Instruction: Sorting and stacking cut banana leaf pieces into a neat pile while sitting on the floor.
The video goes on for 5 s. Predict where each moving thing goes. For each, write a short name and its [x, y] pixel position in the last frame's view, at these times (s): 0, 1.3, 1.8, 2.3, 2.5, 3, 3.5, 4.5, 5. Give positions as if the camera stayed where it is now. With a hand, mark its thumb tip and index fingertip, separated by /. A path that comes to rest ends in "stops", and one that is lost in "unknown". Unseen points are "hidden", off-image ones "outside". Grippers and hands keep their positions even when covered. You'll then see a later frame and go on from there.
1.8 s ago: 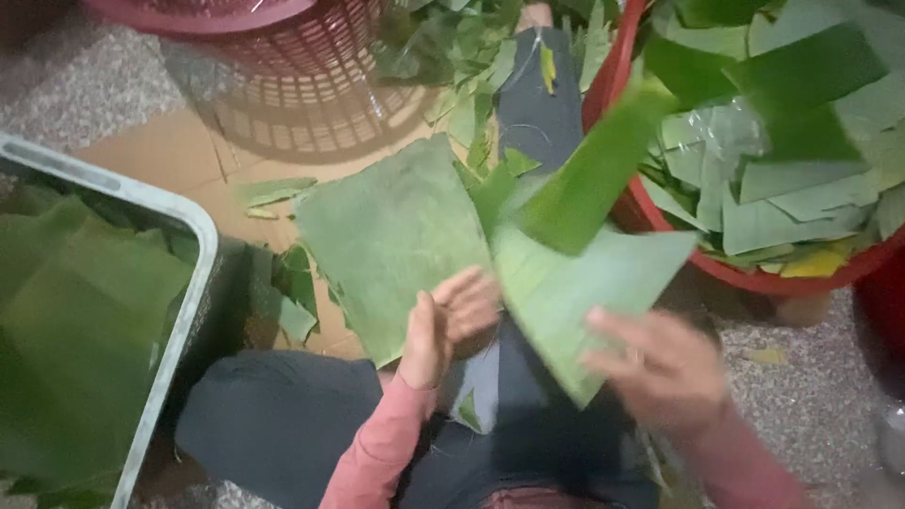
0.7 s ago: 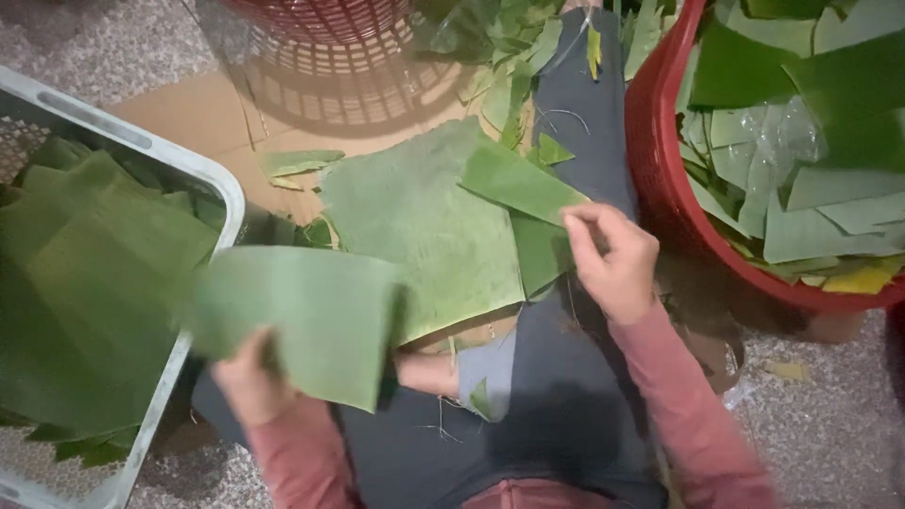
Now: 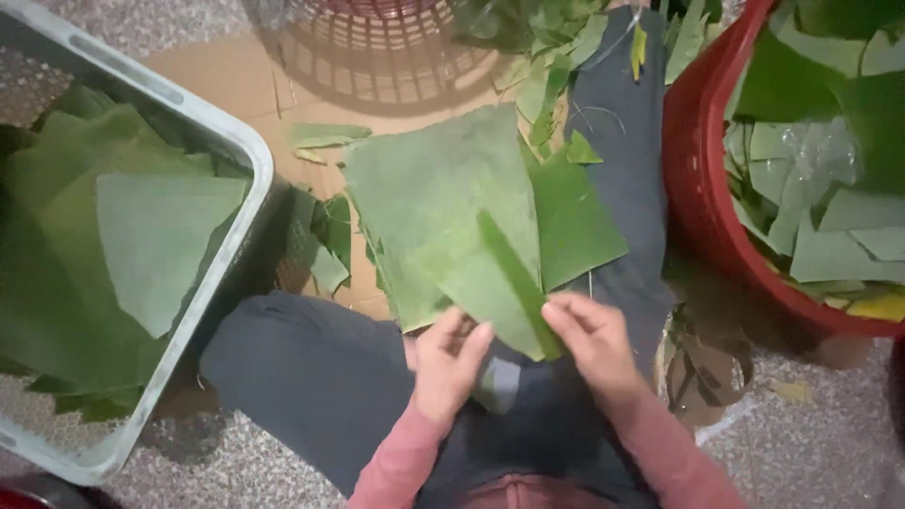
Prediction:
small folded green banana leaf piece: [495, 283] [513, 383] [444, 231] [451, 221] [443, 224] [455, 225] [455, 225] hidden hidden
green banana leaf piece with yellow edge: [785, 82] [785, 82] [785, 82] [785, 82] [785, 82] [817, 72] [598, 277] [463, 202] [473, 209]
long green banana leaf piece with rounded end: [874, 113] [874, 113] [874, 113] [874, 113] [874, 113] [874, 113] [874, 113] [874, 113] outside
left hand: [488, 335]/[489, 316] [489, 331]/[497, 316] [406, 217]/[404, 188] [423, 239]/[429, 196] [422, 240]/[425, 200] [442, 229]/[440, 201] [545, 296]/[541, 289] [426, 231]/[421, 240] [419, 234]/[406, 225]
right hand: [551, 315]/[535, 310] [553, 326]/[526, 340] [432, 177]/[436, 186] [457, 171]/[475, 164] [521, 156]/[539, 142] [858, 67]/[859, 42] [665, 251]/[655, 262] [509, 207]/[521, 202] [850, 137]/[898, 103]

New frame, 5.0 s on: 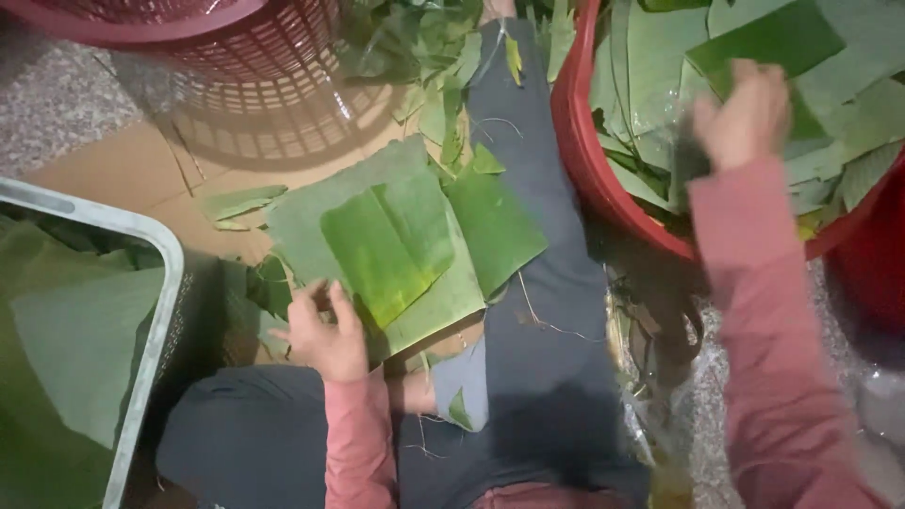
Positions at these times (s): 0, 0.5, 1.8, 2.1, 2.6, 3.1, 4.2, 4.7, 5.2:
pale tapered banana leaf piece: [82, 346] [82, 346] [82, 346] [82, 346] [82, 346] [82, 346] [70, 370] [10, 336] [296, 380]
long green banana leaf piece with rounded end: [771, 49] [777, 47] [380, 391] [414, 376] [380, 242] [371, 239] [384, 240] stops
left hand: [338, 287]/[323, 281] [373, 296]/[372, 290] [352, 412]/[281, 387] [449, 383]/[407, 350] [324, 267]/[310, 255] [300, 274]/[302, 263] [148, 316]/[129, 279] outside [266, 429]/[263, 394]
right hand: [708, 102]/[738, 64] [837, 88]/[839, 63] [454, 377]/[425, 361] [460, 368]/[422, 349] [407, 171]/[398, 143] [362, 279]/[343, 243] [396, 312]/[381, 279] [413, 308]/[398, 281] [419, 372]/[414, 287]

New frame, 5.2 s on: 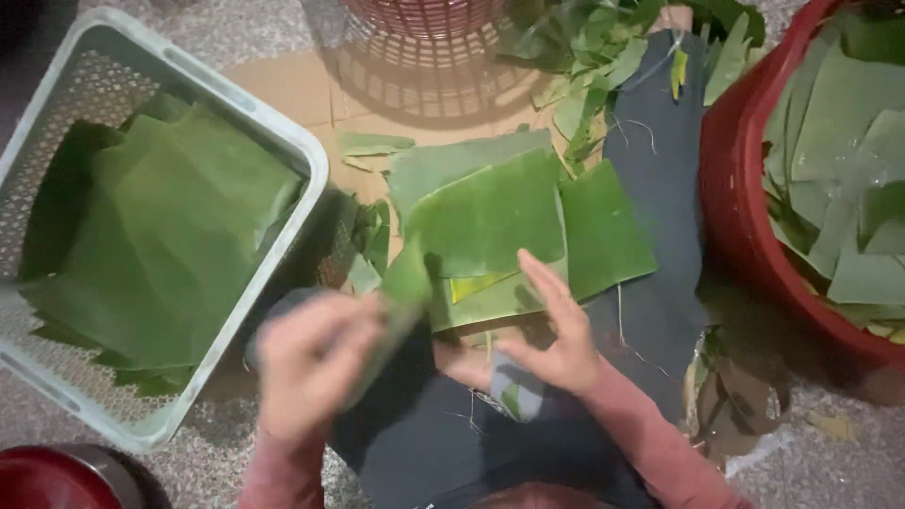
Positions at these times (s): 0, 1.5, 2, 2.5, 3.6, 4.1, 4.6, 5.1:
pale tapered banana leaf piece: [389, 311] [328, 346] [289, 291] [231, 208] stops
broad tapered green banana leaf piece: [882, 219] [882, 219] outside outside [492, 210] [480, 204] [479, 204] [421, 187]
left hand: [372, 338]/[379, 306] [217, 394]/[211, 354] unknown
right hand: [498, 344]/[522, 264] [493, 296]/[483, 238] [879, 269]/[886, 203] outside [579, 269]/[558, 258] [459, 248]/[442, 219] stops

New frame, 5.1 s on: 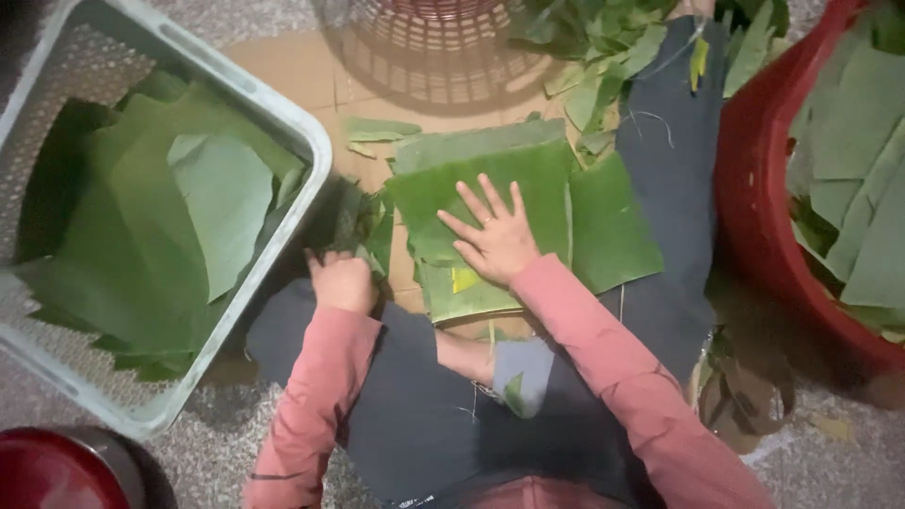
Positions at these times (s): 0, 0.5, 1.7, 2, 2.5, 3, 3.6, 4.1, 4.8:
pale tapered banana leaf piece: [223, 202] [226, 189] [486, 224] [487, 207] [490, 204] [488, 209] [488, 209] [488, 209] hidden
large banana leaf piece with pale underside: [200, 185] [200, 185] [200, 185] [200, 185] [200, 185] [200, 185] [176, 174] [256, 234] [498, 209]
left hand: [372, 289]/[362, 268] [239, 224]/[163, 210] [388, 279]/[411, 277] [417, 237]/[400, 218] [418, 220]/[411, 216] [373, 221]/[358, 210] [248, 147]/[249, 136] [255, 279]/[245, 275] [458, 238]/[423, 203]
right hand: [457, 245]/[439, 217] [456, 248]/[438, 217] [511, 217]/[550, 208] [522, 203]/[554, 179] [463, 235]/[456, 200] [462, 238]/[453, 205] [489, 242]/[488, 202] [457, 362]/[437, 285] [538, 260]/[543, 226]

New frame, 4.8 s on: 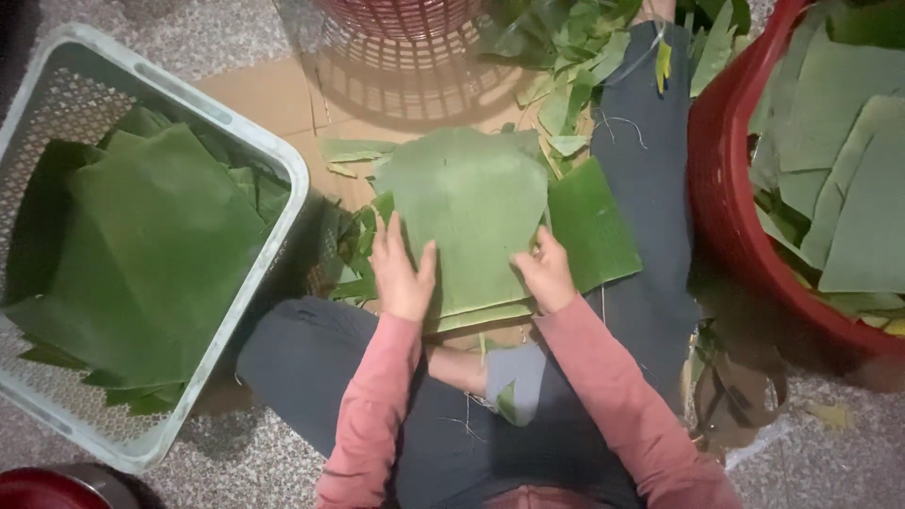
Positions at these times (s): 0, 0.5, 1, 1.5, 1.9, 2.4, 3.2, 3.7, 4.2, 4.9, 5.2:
rectangular banana leaf piece: [868, 219] [868, 219] [868, 219] [868, 219] [868, 219] outside [861, 179] [531, 233] [462, 213] [479, 208] [479, 208]
squarish banana leaf piece: hidden hidden hidden hidden hidden hidden hidden [850, 162] [850, 162] [859, 152] [731, 186]
left hand: [433, 246]/[397, 214] [461, 247]/[457, 208] [506, 253]/[497, 209] [508, 255]/[499, 212] [509, 258]/[500, 214] [509, 261]/[500, 216] [505, 259]/[492, 218] [488, 271]/[462, 242] [462, 251]/[467, 235] [478, 254]/[475, 235] [575, 331]/[577, 295]
right hand: [516, 262]/[518, 229] [528, 256]/[536, 207] [514, 176]/[542, 120] [518, 157]/[543, 107] [700, 135]/[724, 90] [900, 221]/outside [846, 196]/[861, 185] [600, 242]/[604, 231] [521, 230]/[529, 217] [766, 188]/[796, 173] [730, 309]/[697, 289]

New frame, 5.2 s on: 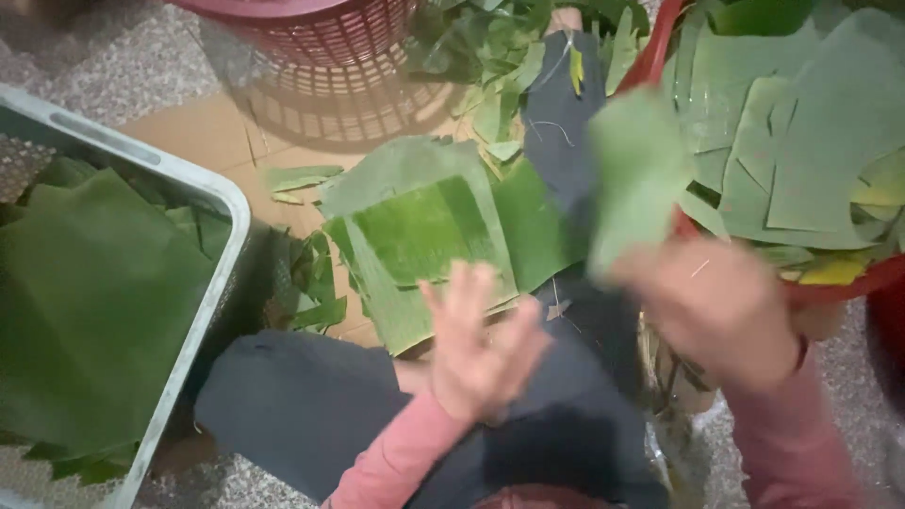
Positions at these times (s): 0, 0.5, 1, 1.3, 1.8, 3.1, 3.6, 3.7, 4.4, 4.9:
squarish banana leaf piece: [639, 177] [411, 270] [397, 223] [409, 225] [421, 224] stops
glossy green banana leaf piece: [534, 223] [534, 223] [534, 223] [503, 196] [565, 241] [526, 264] [505, 284] [503, 282] [408, 226] [412, 230]
left hand: [532, 328]/[527, 293] [380, 262]/[375, 246] [374, 247]/[365, 226] [410, 263]/[414, 248] [470, 281]/[456, 240] [526, 328]/[519, 324] [496, 347]/[486, 311] [491, 342]/[484, 315] [412, 300]/[421, 264] [423, 317]/[430, 277]
right hand: [662, 286]/[631, 272] [504, 294]/[480, 258] [447, 205]/[456, 196] [495, 206]/[516, 172] [602, 280]/[600, 244] [596, 334]/[580, 311] [536, 344]/[531, 302] [533, 339]/[524, 310] [444, 267]/[438, 258] [469, 286]/[457, 259]

